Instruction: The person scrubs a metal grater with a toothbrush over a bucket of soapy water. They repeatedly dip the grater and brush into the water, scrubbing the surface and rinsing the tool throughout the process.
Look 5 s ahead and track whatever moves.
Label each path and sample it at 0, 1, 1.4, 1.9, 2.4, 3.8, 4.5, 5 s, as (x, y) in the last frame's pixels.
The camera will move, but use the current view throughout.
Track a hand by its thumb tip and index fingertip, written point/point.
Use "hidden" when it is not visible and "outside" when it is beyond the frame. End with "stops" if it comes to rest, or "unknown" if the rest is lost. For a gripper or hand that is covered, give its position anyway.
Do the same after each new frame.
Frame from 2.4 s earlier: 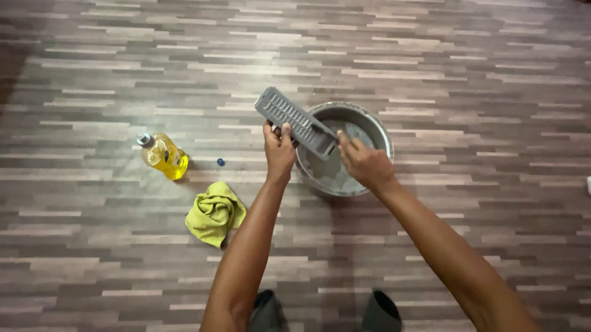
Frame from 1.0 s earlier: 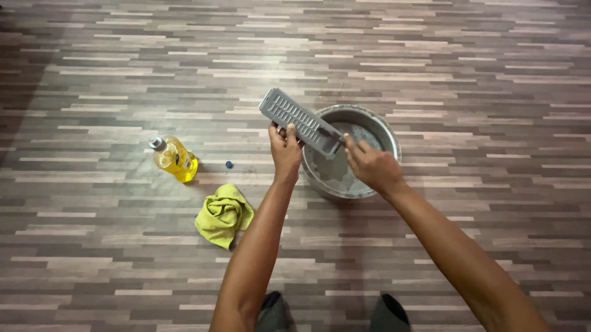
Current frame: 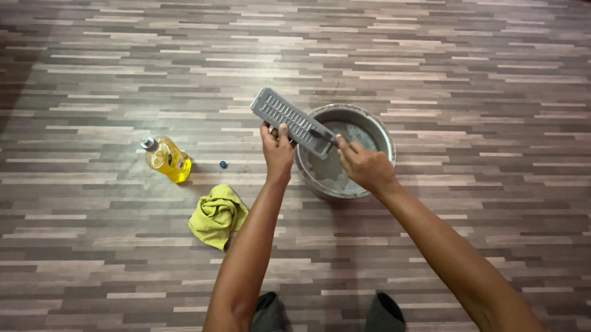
gray slotted rectangular grater: (293, 122) (292, 122) (292, 121) (306, 124) (327, 140) (331, 150) (324, 150) (326, 153)
black and red toothbrush: (336, 144) (341, 140) (335, 144) (354, 125) (371, 108) (365, 123) (361, 125) (358, 125)
left hand: (283, 125)/(273, 116) (282, 125)/(272, 115) (281, 124)/(271, 115) (298, 131)/(287, 125) (281, 123)/(326, 137) (319, 134)/(339, 139) (314, 135)/(328, 138) (315, 138)/(331, 142)
right hand: (340, 155)/(338, 138) (344, 150)/(341, 135) (339, 156)/(337, 140) (348, 135)/(347, 130) (366, 120)/(362, 116) (367, 128)/(366, 118) (363, 130)/(363, 121) (359, 132)/(357, 121)

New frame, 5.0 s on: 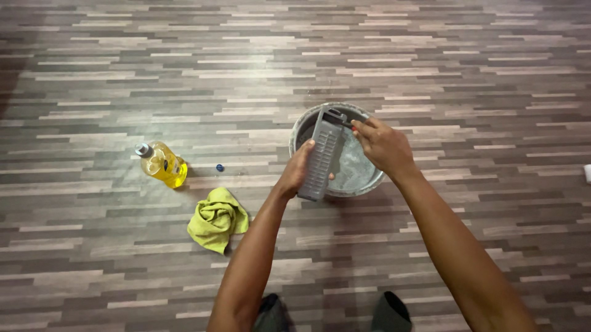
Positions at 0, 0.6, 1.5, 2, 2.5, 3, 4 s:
black and red toothbrush: (353, 126) (357, 128) (346, 166) (372, 127) (355, 133) (362, 133) (354, 123)
left hand: (311, 141)/(326, 144) (305, 142)/(323, 147) (301, 140)/(326, 150) (303, 139)/(325, 149) (311, 140)/(322, 146) (324, 144)/(322, 139) (311, 137)/(330, 146)
right hand: (354, 133)/(352, 122) (361, 134)/(362, 129) (356, 168)/(353, 169) (374, 132)/(381, 132) (357, 137)/(360, 135) (363, 136)/(370, 133) (357, 126)/(361, 123)

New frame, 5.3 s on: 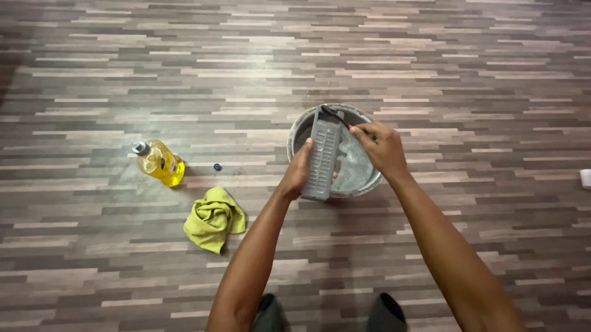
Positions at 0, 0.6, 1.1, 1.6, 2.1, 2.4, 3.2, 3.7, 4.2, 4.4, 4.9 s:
gray slotted rectangular grater: (322, 155) (320, 152) (322, 144) (322, 139) (325, 135) (322, 134) (325, 138) (327, 142) (326, 145) (328, 145) (330, 149)
black and red toothbrush: (350, 127) (359, 127) (363, 122) (365, 128) (370, 123) (371, 124) (365, 129) (367, 125) (363, 130) (371, 120) (350, 133)
left hand: (308, 139)/(329, 148) (308, 139)/(324, 141) (323, 145)/(316, 123) (325, 148)/(318, 119) (337, 152)/(313, 121) (339, 152)/(308, 120) (344, 143)/(314, 126) (343, 144)/(320, 132) (342, 147)/(315, 133) (342, 147)/(314, 134) (347, 156)/(320, 131)
right hand: (354, 131)/(355, 130) (364, 129)/(366, 128) (370, 126)/(366, 123) (371, 132)/(368, 133) (374, 127)/(373, 125) (376, 127)/(375, 121) (370, 133)/(370, 130) (371, 130)/(371, 125) (366, 132)/(368, 130) (374, 124)/(374, 122) (351, 131)/(344, 136)

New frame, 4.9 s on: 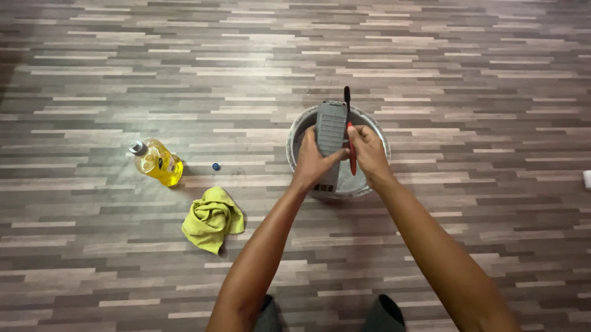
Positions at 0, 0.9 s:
gray slotted rectangular grater: (330, 145) (319, 133)
left hand: (347, 153)/(320, 127) (327, 142)/(309, 108)
right hand: (352, 127)/(345, 132) (347, 141)/(347, 142)

